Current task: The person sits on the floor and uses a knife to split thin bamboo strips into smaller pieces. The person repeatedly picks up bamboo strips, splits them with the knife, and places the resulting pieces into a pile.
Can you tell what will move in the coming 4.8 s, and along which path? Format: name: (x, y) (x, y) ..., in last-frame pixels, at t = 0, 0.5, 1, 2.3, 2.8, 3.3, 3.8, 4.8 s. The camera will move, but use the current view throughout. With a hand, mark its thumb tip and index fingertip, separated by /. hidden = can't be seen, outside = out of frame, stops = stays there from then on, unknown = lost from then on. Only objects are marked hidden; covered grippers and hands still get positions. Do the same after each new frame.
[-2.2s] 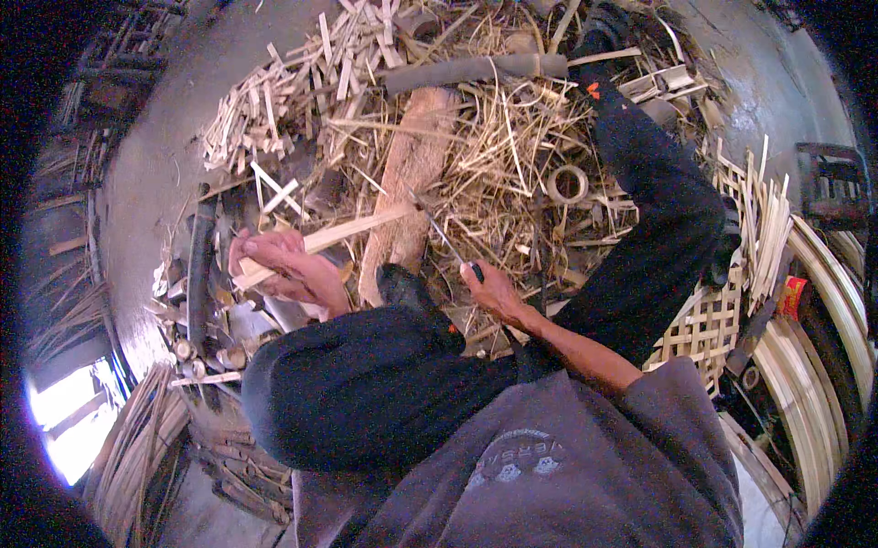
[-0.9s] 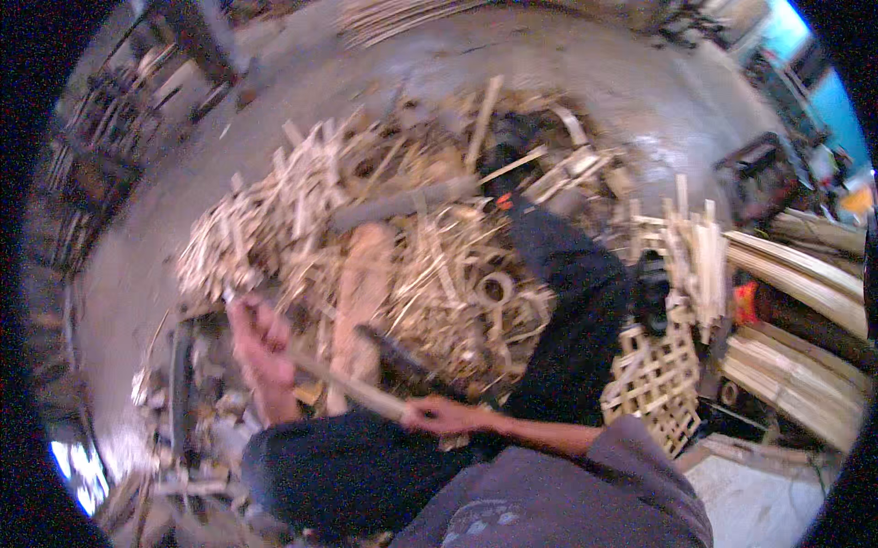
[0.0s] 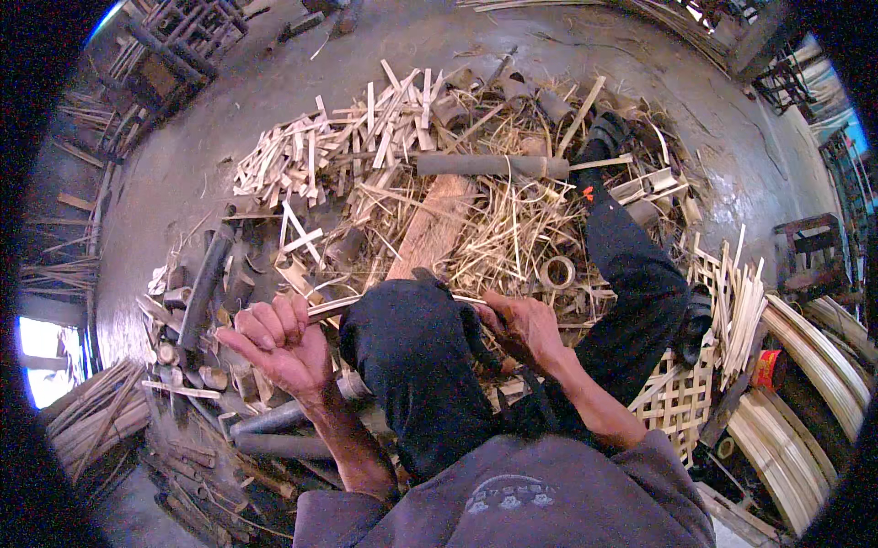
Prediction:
large knife with black handle: (460, 315) (460, 315) (460, 315) (460, 315) (458, 312) (466, 277) (336, 318) (438, 292)
thin flat bamboo strip: (343, 306) (388, 216) (395, 246) (287, 252) (318, 276) (326, 288) (343, 290) (357, 274)
left hand: (214, 334)/(265, 346) (329, 190)/(345, 185) (371, 223)/(379, 211) (266, 268)/(291, 241) (281, 264)/(298, 259) (283, 276)/(305, 273) (285, 288)/(309, 297) (310, 267)/(330, 285)
right hand: (485, 309)/(495, 313) (485, 272)/(490, 266) (472, 309)/(479, 299) (713, 266)/(717, 255) (460, 355)/(466, 309) (488, 332)/(494, 292) (395, 362)/(399, 345) (450, 311)/(461, 321)

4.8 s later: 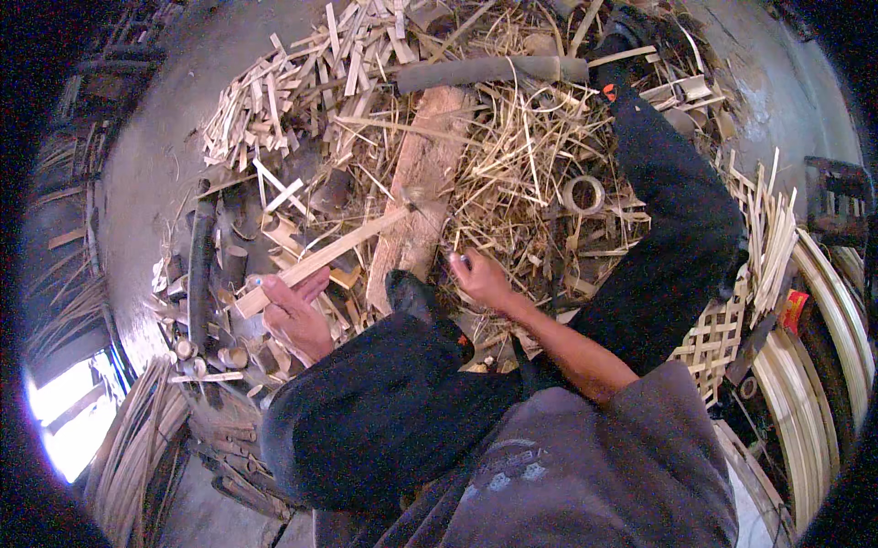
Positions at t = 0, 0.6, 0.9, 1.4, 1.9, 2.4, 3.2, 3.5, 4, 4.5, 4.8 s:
large knife with black handle: (432, 230) (409, 234) (438, 250) (438, 250) (438, 250) (438, 250) (438, 250) (438, 250) (438, 250) (438, 250) (438, 242)
thin flat bamboo strip: (327, 255) (278, 280) (415, 192) (415, 255) (405, 292) (758, 204) hidden hidden hidden hidden hidden
wide grey half-round bamboo section: (491, 70) (491, 70) (491, 70) (491, 70) (491, 70) (491, 70) (491, 70) (456, 78) (426, 56) (278, 210) (273, 239)
left hand: (267, 271)/(301, 273) (178, 297)/(215, 284) (242, 132)/(284, 136) (292, 112)/(352, 137) (387, 146)/(400, 166) (467, 175)/(477, 164) (432, 262)/(436, 236) (368, 283)/(369, 272) (383, 200)/(365, 162) (291, 196)/(272, 183) (261, 223)/(244, 217)
right hand: (449, 258)/(464, 263) (436, 263)/(446, 212) (511, 271)/(509, 244) (461, 309)/(465, 338) (433, 310)/(440, 339) (753, 287)/(744, 290) (546, 100)/(550, 99) (530, 88)/(519, 52) (506, 73)/(515, 42) (448, 252)/(439, 212) (480, 291)/(473, 246)

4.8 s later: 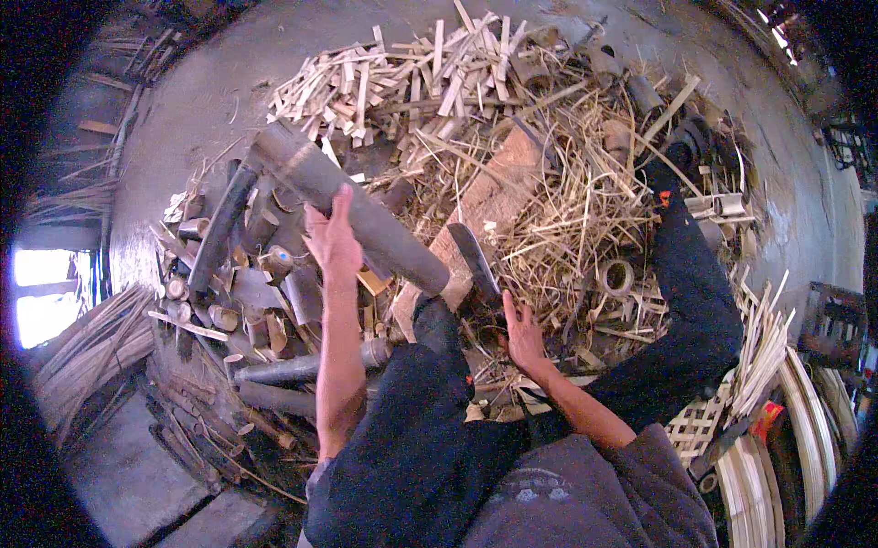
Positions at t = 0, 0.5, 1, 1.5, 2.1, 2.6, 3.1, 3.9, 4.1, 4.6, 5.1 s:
large knife with black handle: (483, 277) (553, 186) (483, 172) (478, 186) (483, 233) (523, 207) (463, 213) (491, 156) (483, 235) (563, 190) (490, 194)
wide grey half-round bamboo section: (351, 208) (410, 184) (464, 200) (470, 217) (453, 187) (476, 181) (429, 182) (532, 164) stops
narrow bamboo slat with grey skin: hidden hidden hidden hidden hidden hidden hidden (470, 201) (460, 192) (412, 177) (430, 227)
left hand: (351, 188)/(330, 175) (422, 207)/(411, 201) (471, 232)/(464, 218) (472, 239)/(464, 228) (411, 262)/(394, 238) outside (379, 67)/(377, 41) (442, 84)/(442, 92) (428, 105)/(424, 96) (415, 193)/(420, 189) (431, 279)/(432, 278)
right hand: (503, 334)/(514, 292) (563, 303)/(574, 257) (541, 291)/(522, 250) (548, 288)/(526, 253) (517, 308)/(520, 266) (591, 326)/(580, 270) (506, 273)/(507, 254) (529, 214)/(543, 208) (519, 294)/(530, 288) (571, 253)/(581, 252) (547, 248)/(558, 229)

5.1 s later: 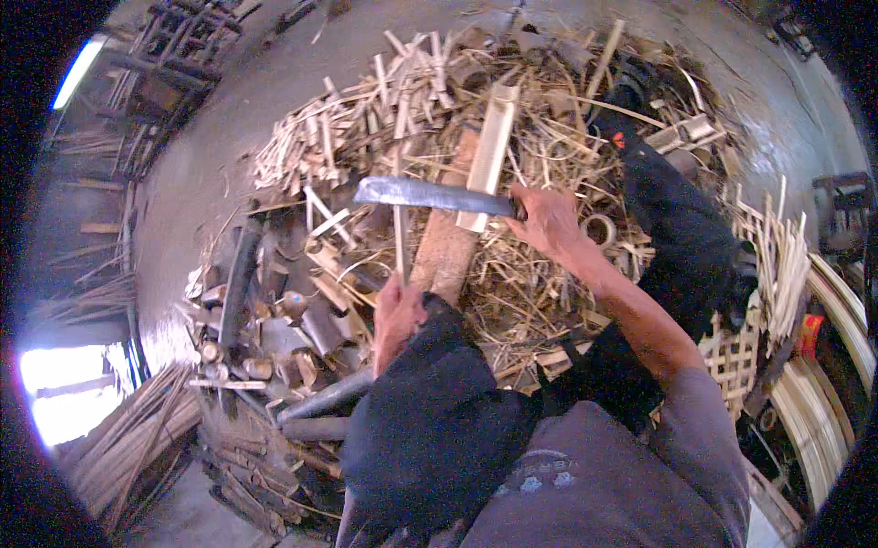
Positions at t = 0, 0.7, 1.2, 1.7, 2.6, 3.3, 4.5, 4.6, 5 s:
large knife with black handle: (439, 197) (399, 239) (425, 162) (402, 211) (381, 288) (486, 158) (365, 276) (388, 273) (376, 277)
narrow bamboo slat with grey skin: (399, 244) (380, 243) (416, 267) (353, 257) (402, 219) (395, 255) (392, 254) stops
left hand: (414, 288)/(416, 288) (390, 292)/(409, 290) (394, 341)/(401, 322) (410, 267)/(395, 249) (412, 314)/(411, 307) (387, 340)/(391, 327) (302, 275)/(284, 264) (294, 279)/(279, 267) (297, 268)/(282, 259)
right hand: (503, 226)/(508, 206) (472, 245)/(481, 233) (478, 196)/(487, 184) (447, 250)/(458, 244) (462, 250)/(461, 234) (507, 208)/(527, 207) (425, 319)/(437, 303) (440, 311)/(453, 296) (445, 301)/(453, 291)

